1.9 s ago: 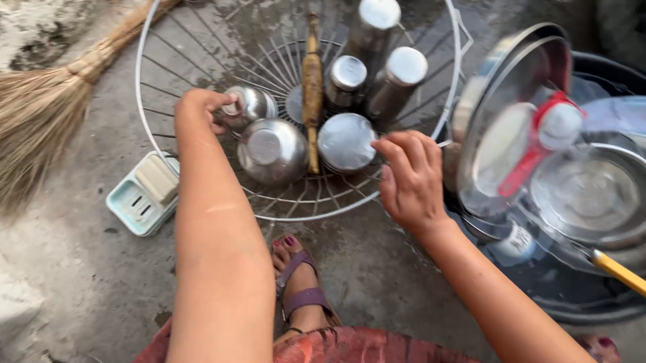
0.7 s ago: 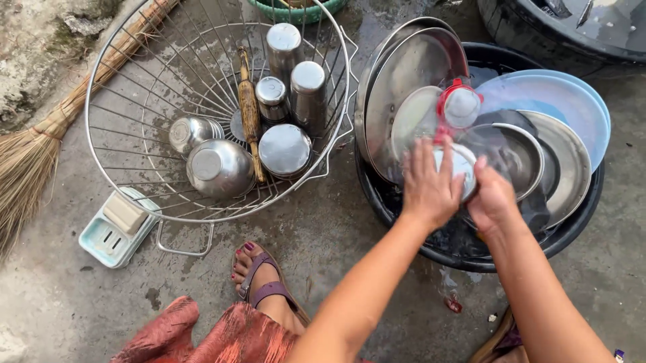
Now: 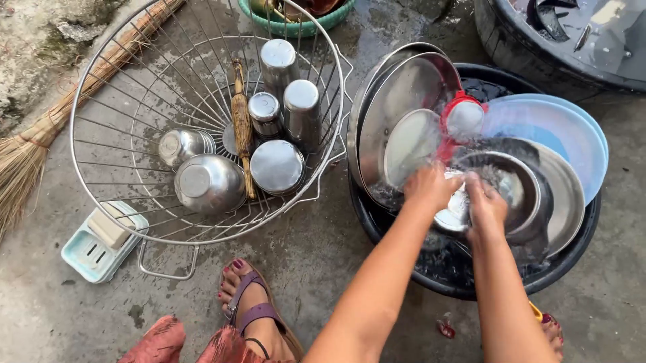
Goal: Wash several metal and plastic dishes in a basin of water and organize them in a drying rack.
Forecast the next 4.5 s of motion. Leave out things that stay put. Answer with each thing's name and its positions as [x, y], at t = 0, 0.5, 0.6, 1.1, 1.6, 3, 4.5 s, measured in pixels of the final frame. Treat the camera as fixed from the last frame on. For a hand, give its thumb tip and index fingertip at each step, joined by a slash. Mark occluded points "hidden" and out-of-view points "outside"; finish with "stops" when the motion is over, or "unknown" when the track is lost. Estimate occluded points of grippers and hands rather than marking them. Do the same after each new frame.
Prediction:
shallow round steel container: [453, 202] [424, 103] [329, 79] [312, 139] [300, 158] [305, 161] [305, 161]
small white teacup: [421, 232] [421, 232] [421, 232] [421, 232] [421, 232] [440, 207] hidden
left hand: [462, 178]/[435, 166] [428, 122]/[414, 61] [343, 97]/[316, 40] [322, 144]/[312, 140] [301, 133]/[306, 156] [432, 183]/[425, 185] [446, 220]/[437, 211]
right hand: [474, 178]/[468, 182] [463, 169]/[461, 162] [457, 185]/[457, 173] [437, 202]/[456, 202] [446, 198]/[447, 198] [445, 203]/[441, 205] [450, 189]/[445, 206]

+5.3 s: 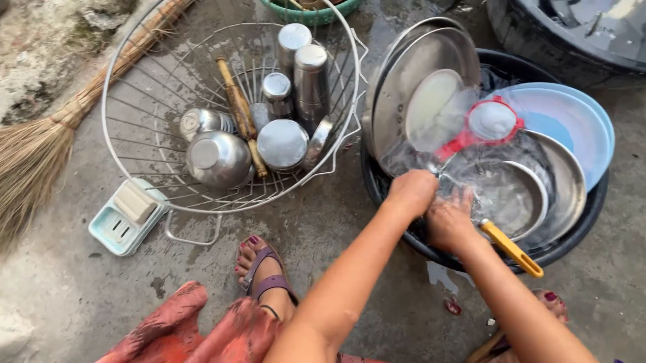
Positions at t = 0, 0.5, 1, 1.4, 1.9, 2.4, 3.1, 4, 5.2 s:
small white teacup: hidden [469, 141] [244, 40] [262, 73] stops
small white plate: [434, 109] [434, 109] [428, 107] [419, 112] [444, 118] [446, 197] [485, 185] [308, 131] [325, 127]
round steel pot: [501, 199] [501, 199] [501, 199] [501, 199] [501, 199] [501, 199] [501, 199] [501, 199] [491, 151]
left hand: [427, 195]/[427, 194] [470, 161]/[468, 100] [252, 42]/[227, 25] [271, 57]/[259, 64] [450, 119]/[452, 84] [465, 198]/[470, 153] [448, 162]/[442, 164] [463, 191]/[459, 172] [468, 153]/[471, 143]
right hand: [434, 226]/[423, 203] [485, 116]/[455, 121] [436, 143]/[461, 76] [429, 142]/[462, 103] [463, 146]/[458, 138] [480, 184]/[478, 180] [493, 152]/[503, 133] [312, 102]/[333, 89] [505, 154]/[498, 140]

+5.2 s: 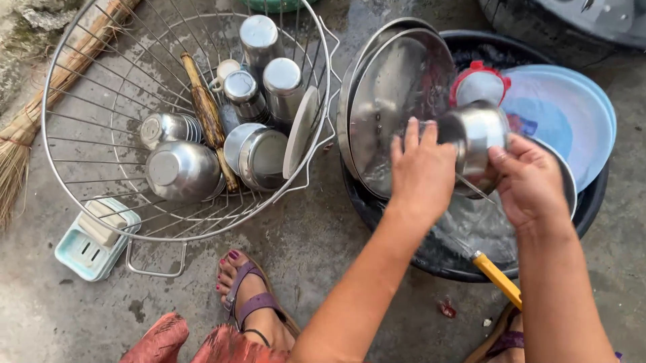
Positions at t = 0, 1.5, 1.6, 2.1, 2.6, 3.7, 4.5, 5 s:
round steel pot: [472, 146] [472, 125] [467, 140] [477, 83] [156, 148] [173, 164] stops
red plastic tea strainer: [478, 89] [478, 89] [478, 89] [478, 89] [478, 89] [490, 107] [489, 7] [493, 47]
large steel tray: [402, 109] [402, 109] [402, 109] [402, 109] [402, 109] [401, 126] stops
left hand: [448, 151]/[451, 139] [429, 153]/[419, 146] [431, 146]/[423, 140] [443, 63]/[408, 44] [113, 118]/[111, 140] [435, 158]/[440, 142] [428, 170]/[435, 147] [427, 167]/[436, 144]
right hand: [487, 148]/[480, 132] [450, 158]/[456, 137] [430, 165]/[437, 151] [555, 82]/[540, 84] [475, 96]/[466, 98] [468, 132]/[483, 125] [484, 55]/outside [474, 95]/[478, 90]

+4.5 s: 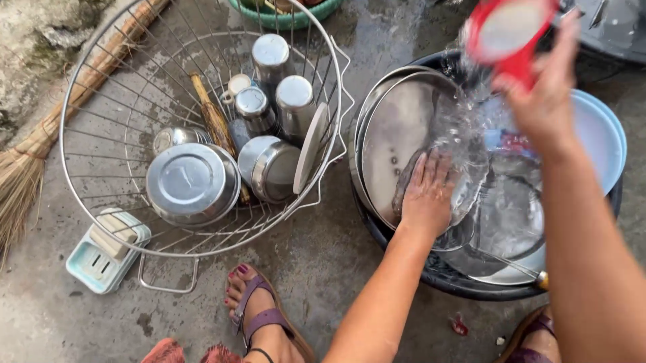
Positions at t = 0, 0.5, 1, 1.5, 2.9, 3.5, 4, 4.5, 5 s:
red plastic tea strainer: [511, 38] [514, 75] [489, 111] [507, 26] [244, 141] stops
wide-rimmed steel plate: [505, 222] [505, 222] [505, 222] [505, 222] [526, 210] [644, 130] [500, 150] [462, 166] [507, 153]
large steel tray: [422, 151] [420, 149] [420, 156] [420, 154] [431, 155] [457, 118] [481, 128] stops
left hand: [446, 192]/[453, 169] [445, 190]/[453, 166] [446, 188]/[447, 169] [451, 190]/[454, 167] [470, 217]/[467, 216] [444, 191]/[446, 191] [477, 183]/[470, 134] [483, 174]/[492, 157] [470, 139]/[483, 103]
right hand: [504, 84]/[558, 24] [494, 121]/[498, 116] [496, 136]/[485, 142] [515, 81]/[513, 59] [526, 175]/[526, 164] outside [552, 155]/[541, 154] [510, 175]/[507, 171] [567, 169]/[558, 172]

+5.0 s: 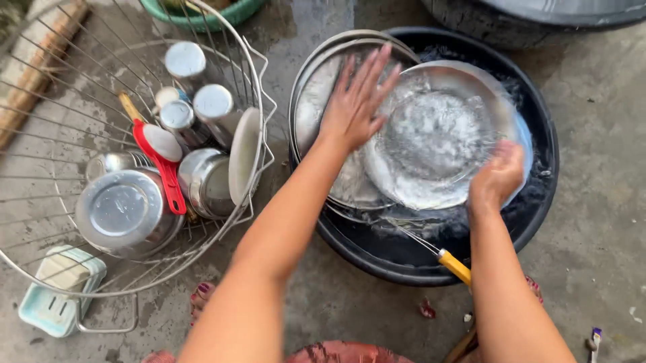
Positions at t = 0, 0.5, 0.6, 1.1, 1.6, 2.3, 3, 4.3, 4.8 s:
wide-rimmed steel plate: [439, 136] [430, 129] [445, 139] [437, 149] [424, 150] [437, 184] [173, 108] [220, 148] [220, 148]
blue floral plastic plate: [518, 146] [518, 146] [518, 146] [518, 146] [518, 146] hidden hidden [491, 151] [500, 155]
large steel tray: [353, 121] [353, 121] [353, 121] [353, 121] [353, 121] [353, 121] [353, 121] [409, 140] [419, 141]
left hand: [401, 127]/[409, 88] [436, 178]/[448, 165] [455, 180]/[467, 172] [406, 129]/[382, 96] [395, 136]/[374, 105] [408, 165]/[384, 148] [128, 31]/[96, 31] [405, 201]/[422, 172] [405, 199]/[425, 171]
right hand: [503, 144]/[497, 147] [495, 158]/[465, 151] [528, 149]/[480, 134] [500, 148]/[495, 147] [474, 138]/[497, 126] [484, 152]/[494, 154] [485, 167]/[494, 165] [486, 177]/[500, 171] unknown

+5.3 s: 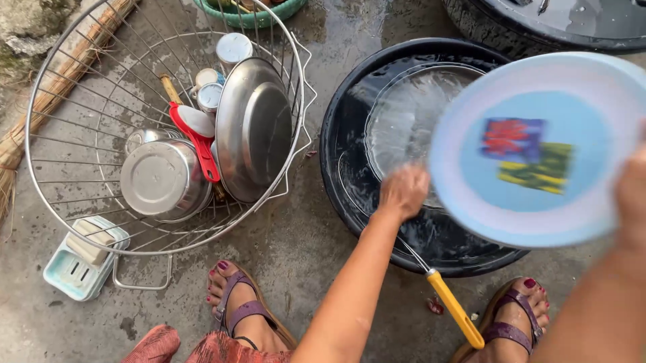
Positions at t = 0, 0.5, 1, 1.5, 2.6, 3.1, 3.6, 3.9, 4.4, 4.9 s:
blue floral plastic plate: [535, 151] [438, 146] [426, 134] [431, 134] [451, 146] [525, 76] [275, 110] [249, 130] stops
blue floral plastic plate: hidden hidden hidden hidden hidden [443, 142] [443, 142] [443, 142] [431, 141] [449, 158]
left hand: [423, 172]/[426, 174] [469, 192]/[482, 160] [442, 134]/[444, 101] [454, 202]/[467, 167] [413, 143]/[381, 141] [434, 108]/[416, 113] [398, 160]/[394, 135] [405, 179]/[406, 153] [426, 187]/[429, 179] [472, 202]/[451, 197]
right hand: [618, 130]/[628, 121] [511, 147]/[519, 150] [484, 164]/[488, 165] [469, 173]/[493, 174] [504, 144]/[527, 148] unknown

